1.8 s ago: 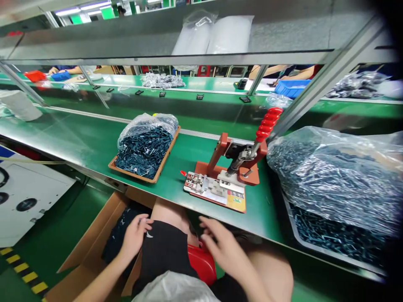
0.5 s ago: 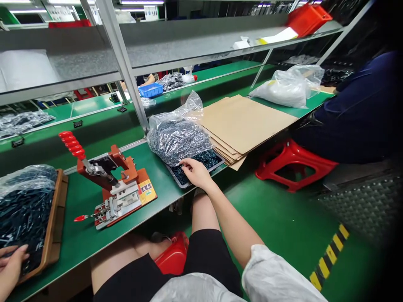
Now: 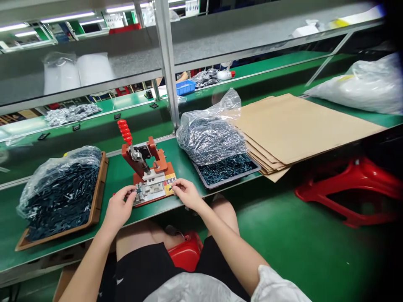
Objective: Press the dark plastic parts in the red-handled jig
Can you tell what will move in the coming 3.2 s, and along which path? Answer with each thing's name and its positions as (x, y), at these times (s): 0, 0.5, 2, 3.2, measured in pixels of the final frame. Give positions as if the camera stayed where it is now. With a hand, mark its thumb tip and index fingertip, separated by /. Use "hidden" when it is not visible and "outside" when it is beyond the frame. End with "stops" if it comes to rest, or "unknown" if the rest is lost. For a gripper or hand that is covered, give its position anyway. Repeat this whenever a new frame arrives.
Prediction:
flat dark plastic part: (130, 193) hidden (151, 190) (152, 190)
small dark plastic clip: (172, 186) (174, 186) (160, 189) (160, 188)
left hand: (135, 192)/(136, 190) (151, 186)/(154, 186) (155, 192)/(155, 188) (154, 191)/(156, 191)
right hand: (173, 188)/(172, 188) (176, 187)/(173, 186) (161, 186)/(158, 184) (159, 186)/(155, 185)

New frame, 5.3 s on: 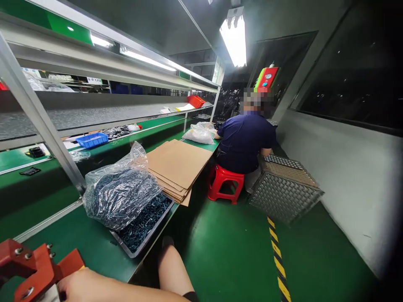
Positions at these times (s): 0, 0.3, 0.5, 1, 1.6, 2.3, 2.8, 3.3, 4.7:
small dark plastic clip: hidden hidden hidden hidden hidden hidden hidden (128, 231) outside

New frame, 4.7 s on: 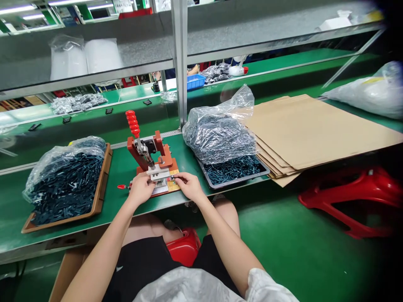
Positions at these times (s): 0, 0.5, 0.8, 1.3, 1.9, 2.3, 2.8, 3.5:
large red ribbed press lever: (133, 123) (133, 123) (133, 123) (133, 123) (133, 123) (133, 123) (135, 160) (131, 125)
small dark plastic clip: (173, 178) (163, 182) (162, 182) (161, 184) hidden hidden hidden hidden
left hand: (154, 181)/(156, 182) (158, 188)/(157, 182) (157, 187)/(158, 180) (157, 186)/(158, 184) (126, 175)/(126, 165) (138, 169)/(138, 159) (152, 161)/(147, 147) (137, 169)/(131, 158)
right hand: (176, 179)/(173, 178) (166, 181)/(162, 180) (162, 181)/(155, 178) (162, 182)/(156, 180) (163, 181)/(157, 179) (165, 180)/(158, 177) (166, 181)/(159, 178) (163, 181)/(163, 181)

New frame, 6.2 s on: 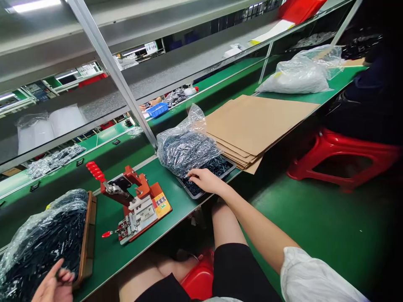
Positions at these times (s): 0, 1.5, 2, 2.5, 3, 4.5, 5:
small dark plastic clip: hidden (162, 206) (151, 213) (151, 213) (150, 213) hidden hidden
right hand: (191, 178)/(187, 179) (165, 206)/(162, 206) (150, 213)/(143, 214) (150, 213)/(143, 215) (149, 211)/(142, 211) unknown

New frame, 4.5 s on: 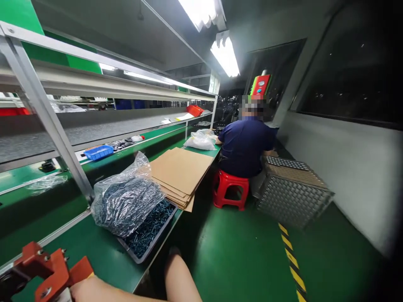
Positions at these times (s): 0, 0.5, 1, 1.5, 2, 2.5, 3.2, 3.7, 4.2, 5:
small dark plastic clip: hidden hidden hidden hidden hidden hidden hidden hidden (114, 262) outside

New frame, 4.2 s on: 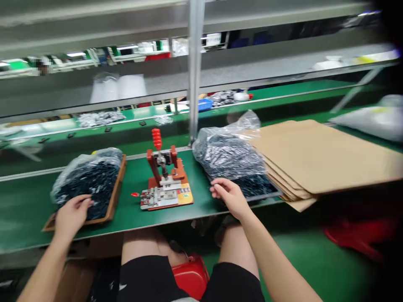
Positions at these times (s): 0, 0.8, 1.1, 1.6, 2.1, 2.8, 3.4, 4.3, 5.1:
large red ribbed press lever: (157, 139) (157, 139) (157, 139) (157, 139) (157, 139) (157, 139) (162, 165) (158, 140) (158, 140)
flat dark plastic part: (90, 201) (166, 193) (166, 192) (165, 194) (164, 194) hidden hidden hidden hidden
small dark plastic clip: (212, 185) (185, 190) (183, 191) (174, 193) (173, 193) hidden hidden hidden hidden
left hand: (90, 196)/(90, 198) (165, 191)/(167, 194) (166, 192)/(168, 191) (169, 198)/(169, 192) (169, 198)/(170, 195) (148, 175)/(148, 165) (166, 163)/(165, 155) (135, 186)/(143, 182) (110, 272)/(107, 270)
right hand: (213, 186)/(211, 185) (187, 191)/(186, 191) (187, 192)/(184, 192) (173, 191)/(168, 189) (174, 192)/(168, 189) (176, 191)/(171, 188) (178, 192)/(172, 189) (172, 191)/(169, 182) (223, 189)/(218, 186)

